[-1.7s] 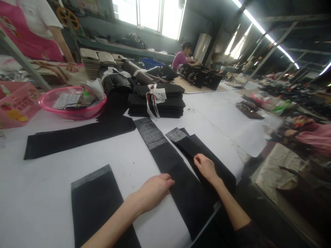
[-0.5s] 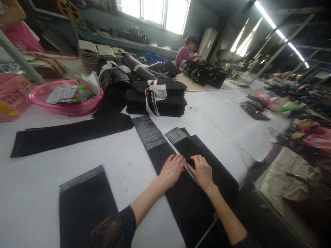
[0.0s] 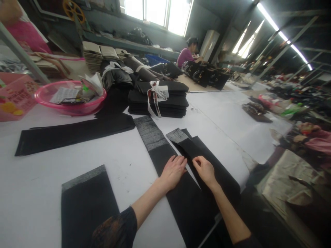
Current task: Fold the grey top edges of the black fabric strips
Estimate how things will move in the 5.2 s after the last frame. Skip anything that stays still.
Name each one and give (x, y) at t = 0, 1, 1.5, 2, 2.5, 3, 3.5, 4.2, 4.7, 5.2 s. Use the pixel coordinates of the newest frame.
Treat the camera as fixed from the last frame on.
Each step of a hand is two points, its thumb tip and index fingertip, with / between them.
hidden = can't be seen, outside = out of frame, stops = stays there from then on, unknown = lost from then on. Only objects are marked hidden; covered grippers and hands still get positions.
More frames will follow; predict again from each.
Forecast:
black fabric strip with narrow grey edge: (207, 166) (185, 185) (162, 204) outside outside (85, 237) (85, 230) outside outside outside
left hand: (187, 170)/(188, 160) (192, 167)/(186, 154) (146, 207)/(159, 198) (32, 244)/(70, 206) outside/(73, 218) (63, 231)/(75, 224) (56, 227)/(65, 224) outside outside outside

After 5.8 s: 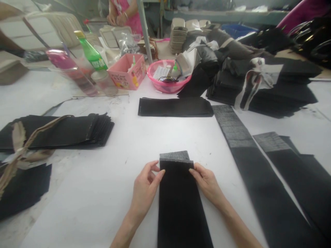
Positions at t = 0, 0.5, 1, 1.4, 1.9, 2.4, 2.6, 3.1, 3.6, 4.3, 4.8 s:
black fabric strip with narrow grey edge: (181, 210) (182, 215) (182, 205) (182, 198) stops
left hand: (162, 171)/(159, 164) (163, 172)/(162, 177) (163, 166)/(161, 176) (164, 164)/(161, 175) stops
right hand: (191, 170)/(194, 177) (191, 168)/(191, 170) (190, 159)/(192, 166) stops

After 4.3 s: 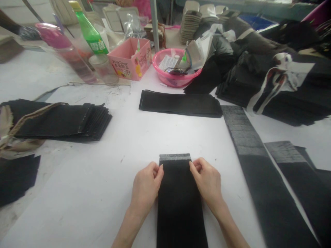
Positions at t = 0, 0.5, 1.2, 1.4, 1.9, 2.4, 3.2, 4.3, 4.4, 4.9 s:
black fabric strip with narrow grey edge: (180, 208) (179, 207) (180, 206) (180, 206) (180, 206) (180, 204) (182, 215) (181, 225) stops
left hand: (162, 166)/(159, 178) (162, 166)/(158, 178) (163, 166)/(160, 178) (163, 166)/(160, 178) (164, 167)/(160, 178) (164, 167)/(159, 177) (168, 171)/(173, 162) (167, 164)/(170, 154) (167, 164)/(171, 156) (168, 164)/(173, 156)
right hand: (191, 162)/(194, 169) (191, 162)/(194, 169) (192, 163)/(194, 169) (192, 163)/(194, 169) (190, 163)/(192, 168) (192, 163)/(194, 169) (191, 165)/(186, 162) (179, 158)/(179, 155) stops

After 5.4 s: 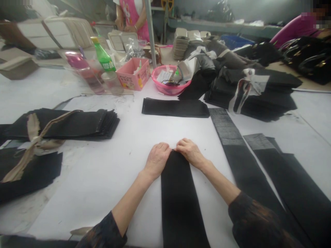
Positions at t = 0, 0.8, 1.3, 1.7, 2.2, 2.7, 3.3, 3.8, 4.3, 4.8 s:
black fabric strip with narrow grey edge: (180, 199) (181, 199) (181, 200) (181, 198) (181, 196) (181, 194) stops
left hand: (170, 153)/(171, 152) (172, 155)/(173, 153) (172, 155)/(176, 151) (172, 156)/(177, 150) (173, 156)/(177, 150) (172, 156)/(179, 149) (173, 156)/(180, 149) (174, 156)/(182, 149) (165, 152)/(169, 148) (160, 153)/(165, 150)
right hand: (176, 150)/(177, 152) (178, 152)/(174, 151) (180, 152)/(175, 151) (183, 151)/(178, 150) (183, 152)/(178, 151) (185, 151)/(181, 150) (188, 151)/(183, 149) (189, 152)/(183, 148) (182, 149)/(179, 144) (175, 152)/(168, 150)

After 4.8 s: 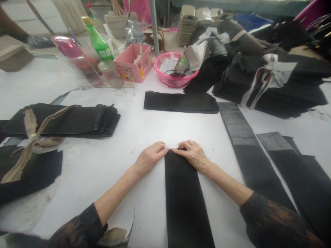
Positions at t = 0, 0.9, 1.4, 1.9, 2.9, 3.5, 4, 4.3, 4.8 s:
black fabric strip with narrow grey edge: (186, 198) (184, 191) (185, 191) (185, 189) (187, 186) (187, 199) (187, 198) (187, 199) (207, 200)
left hand: (164, 153)/(169, 150) (163, 154)/(169, 150) (162, 155)/(168, 151) (164, 154)/(168, 151) (163, 155)/(169, 150) (161, 156)/(166, 152) (176, 157)/(179, 156) (176, 164)/(180, 165) (137, 164)/(142, 157)
right hand: (181, 152)/(173, 150) (180, 153)/(171, 149) (179, 152)/(171, 148) (179, 152)/(170, 148) (190, 151)/(185, 147) (183, 150)/(184, 147) (188, 155)/(186, 158) (192, 162)/(185, 166) (218, 160)/(207, 160)

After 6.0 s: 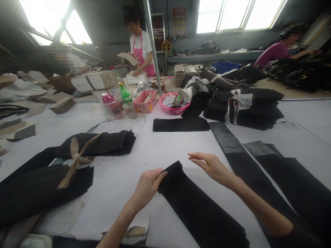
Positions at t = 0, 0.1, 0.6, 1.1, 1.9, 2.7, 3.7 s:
black fabric strip with narrow grey edge: (202, 210) (203, 210) (201, 215) (199, 216) (200, 221) (197, 217) (178, 193)
left hand: (165, 173)/(159, 184) (168, 172)/(162, 183) (161, 179)/(156, 190) (156, 183)/(161, 169) (163, 175)/(165, 181) (163, 176)/(165, 177) (155, 167)/(155, 175)
right hand: (194, 160)/(188, 156) (183, 164)/(178, 157) (178, 162)/(178, 167) (179, 161)/(178, 168) (175, 166)/(176, 168) (171, 168)/(168, 170) (175, 178)/(173, 170)

